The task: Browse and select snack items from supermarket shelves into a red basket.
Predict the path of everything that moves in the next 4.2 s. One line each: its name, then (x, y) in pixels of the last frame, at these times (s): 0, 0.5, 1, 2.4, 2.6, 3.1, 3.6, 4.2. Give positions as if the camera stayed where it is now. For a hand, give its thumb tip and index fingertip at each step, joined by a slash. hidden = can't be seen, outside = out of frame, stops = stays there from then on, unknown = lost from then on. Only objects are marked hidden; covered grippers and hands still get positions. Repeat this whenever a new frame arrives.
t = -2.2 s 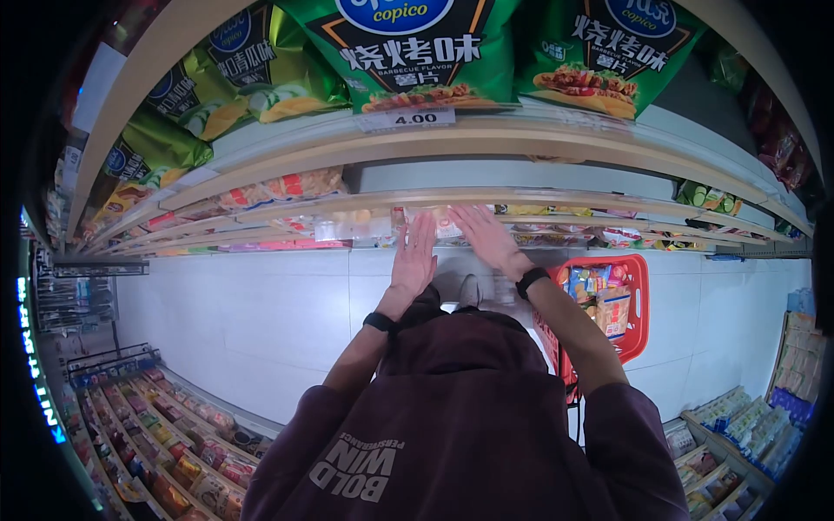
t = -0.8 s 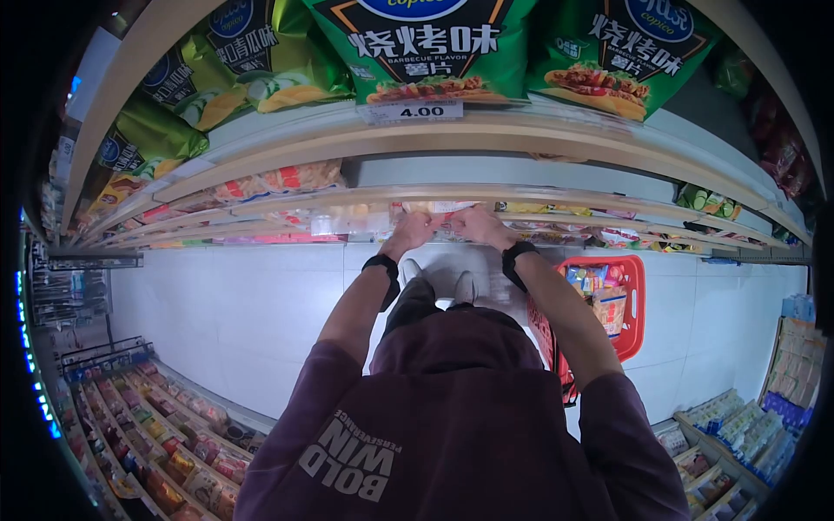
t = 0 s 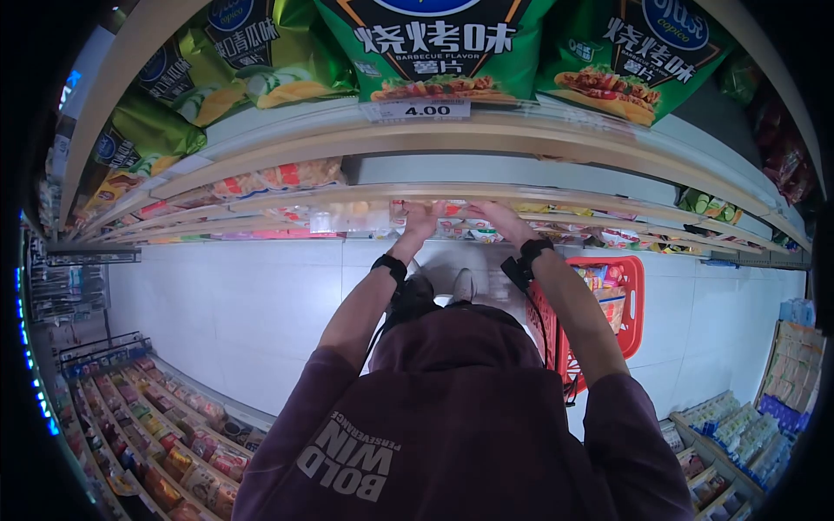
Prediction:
left hand: (443, 200)/(413, 204) (433, 251)/(428, 246) (304, 223)/(318, 223) (326, 197)/(325, 191) (317, 208)/(321, 202) (328, 212)/(334, 208) (353, 225)/(323, 197) (361, 212)/(333, 201)
right hand: (470, 198)/(464, 199) (455, 238)/(463, 238) (374, 214)/(375, 221) (392, 198)/(391, 195) (390, 199)/(388, 196) (364, 212)/(372, 204) (369, 221)/(394, 194) (374, 205)/(389, 201)

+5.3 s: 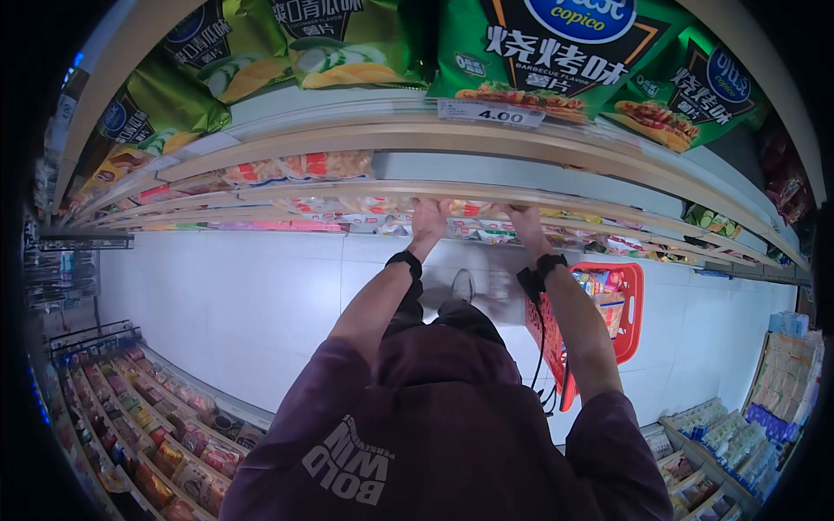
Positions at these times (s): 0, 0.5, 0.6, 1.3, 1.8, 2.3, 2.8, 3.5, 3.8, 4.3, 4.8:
red shopping basket: (596, 318) (596, 318) (596, 318) (596, 339) (574, 362) (580, 383) (608, 385) (630, 366) (640, 355) (639, 331) (635, 325)
left hand: (450, 200)/(439, 208) (453, 196)/(454, 203) (454, 194)/(455, 202) (363, 385)/(358, 386) (376, 384)/(379, 381) (377, 437)/(379, 439) (463, 390)/(462, 387) (572, 362)/(562, 347) (580, 366)/(568, 353) stops
right hand: (499, 203)/(500, 198) (490, 205)/(481, 202) (489, 201)/(481, 200) (556, 302)/(559, 282) (563, 322)/(582, 300) (562, 396)/(577, 380) (559, 411)/(573, 394) (607, 411)/(607, 403) (603, 372)/(605, 365) (592, 332)/(583, 332) (582, 322)/(575, 319)

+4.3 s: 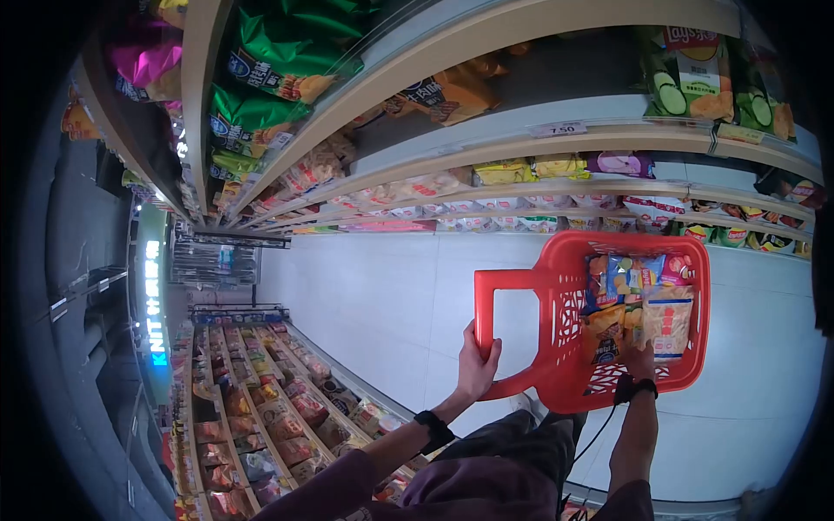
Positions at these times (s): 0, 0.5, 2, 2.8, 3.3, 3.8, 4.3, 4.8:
red shopping basket: (616, 320) (621, 311) (504, 380) stops
clear bag of snack sticks with blue stripes: (667, 323) (666, 324) (479, 363) (331, 364) (330, 373) (324, 381) stops
left hand: (499, 342)/(480, 322) (498, 341)/(479, 322) (441, 381)/(456, 379) (304, 373)/(322, 351) (314, 385)/(317, 356) (311, 393)/(316, 362) (307, 389)/(311, 363) (308, 387)/(312, 365)
right hand: (633, 338)/(630, 339) (647, 330)/(638, 325) (427, 414)/(430, 415) (326, 387)/(341, 363) (311, 375)/(324, 357) (293, 362)/(303, 363) (313, 374)/(322, 376) (319, 380)/(327, 381)

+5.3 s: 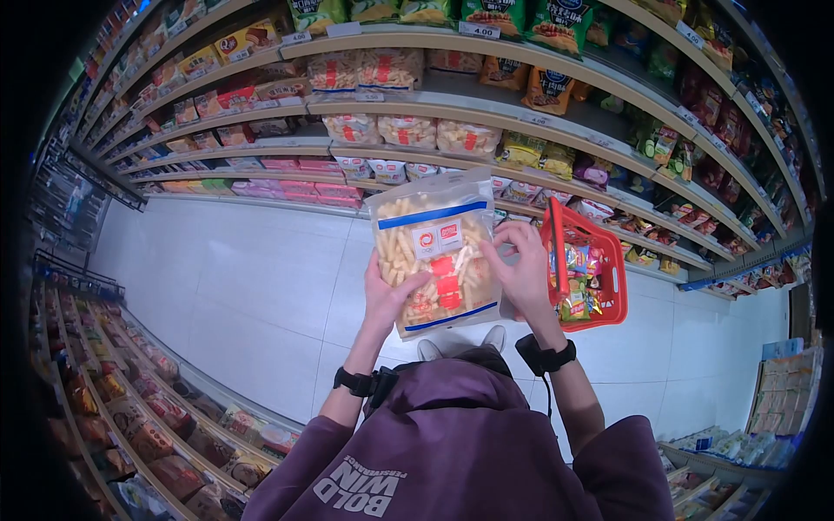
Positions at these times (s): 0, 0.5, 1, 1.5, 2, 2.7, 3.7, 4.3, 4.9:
clear bag of snack sticks with blue stripes: (437, 258) (425, 266) (418, 255) (397, 233) (450, 259) (485, 254) (428, 277) (472, 234) (480, 256)
left hand: (425, 275)/(404, 246) (386, 284)/(404, 257) (382, 286)/(396, 250) (365, 258)/(376, 232) (376, 256)/(367, 235) (398, 247)/(398, 245) (417, 262)/(420, 251) (447, 293)/(437, 255) (451, 307)/(438, 267)
right hand: (488, 244)/(497, 245) (476, 253)/(485, 243) (470, 259)/(488, 246) (494, 253)/(504, 245) (542, 227)/(540, 231) (564, 222)/(566, 223) (434, 268)/(436, 261) (526, 208)/(511, 206) (508, 204)/(509, 190)

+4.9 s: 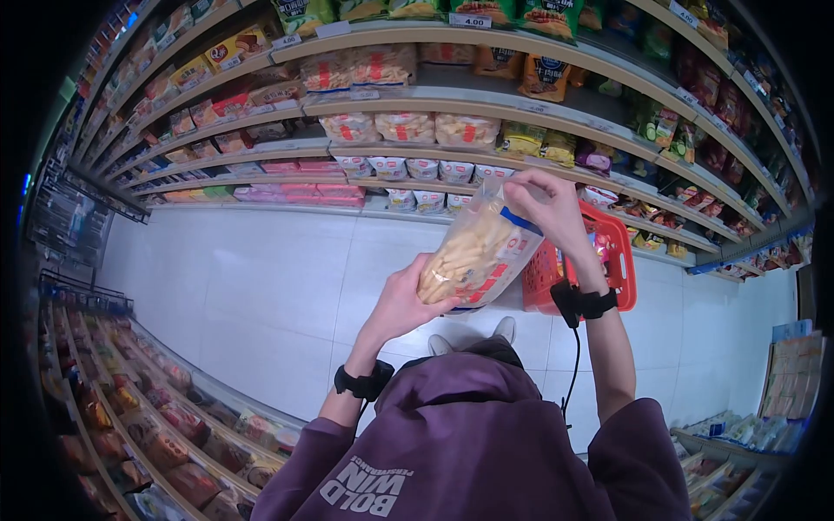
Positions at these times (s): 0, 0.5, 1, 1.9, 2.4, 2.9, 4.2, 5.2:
clear bag of snack sticks with blue stripes: (482, 250) (467, 232) (427, 280) (423, 245) (442, 244) (460, 264) (464, 248) (444, 117)
left hand: (455, 304)/(440, 264) (382, 256)/(381, 249) (364, 252)/(369, 259) (328, 241)/(333, 243) (353, 251)/(351, 254) (463, 288)/(445, 247) (442, 242)/(440, 231) (430, 112)/(420, 112)
right hand: (507, 196)/(508, 181) (549, 176)/(543, 173) (533, 211)/(527, 211) (510, 207)/(507, 208) (521, 197)/(518, 198) (456, 226)/(461, 222) (493, 226)/(498, 222) (463, 102)/(476, 105)

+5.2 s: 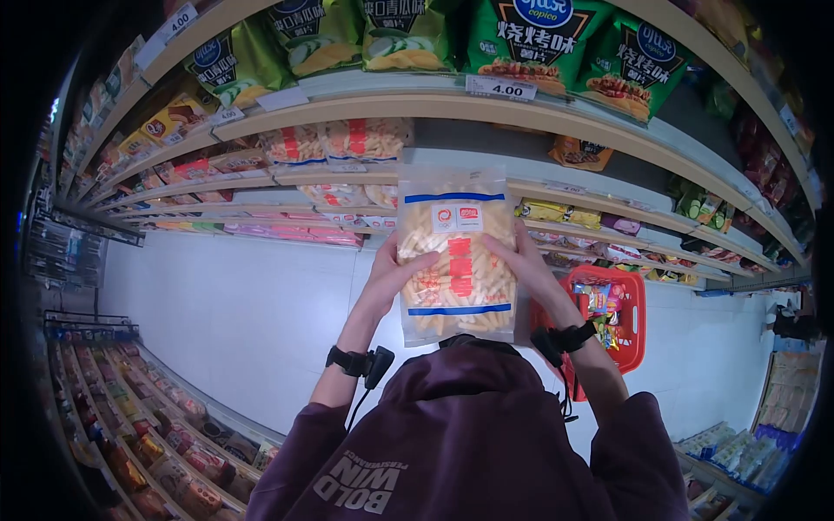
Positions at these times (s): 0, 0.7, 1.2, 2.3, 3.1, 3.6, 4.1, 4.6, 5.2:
clear bag of snack sticks with blue stripes: (456, 253) (499, 196) (495, 207) (457, 233) (463, 150) (469, 138) (462, 139) (453, 136) (453, 136)
left hand: (437, 255)/(422, 232) (523, 271)/(532, 240) (521, 285)/(535, 259) (438, 269)/(431, 238) (447, 131)/(436, 114) (454, 134)/(447, 118) (457, 165)/(447, 140) (449, 173)/(440, 139) (420, 253)/(420, 226)
right hand: (484, 240)/(499, 218) (494, 217)/(479, 221) (486, 220)/(473, 227) (479, 244)/(488, 230) (480, 149)/(488, 129) (473, 133)/(479, 119) (475, 132)/(489, 123) (468, 142)/(475, 124) (476, 173)/(491, 147)

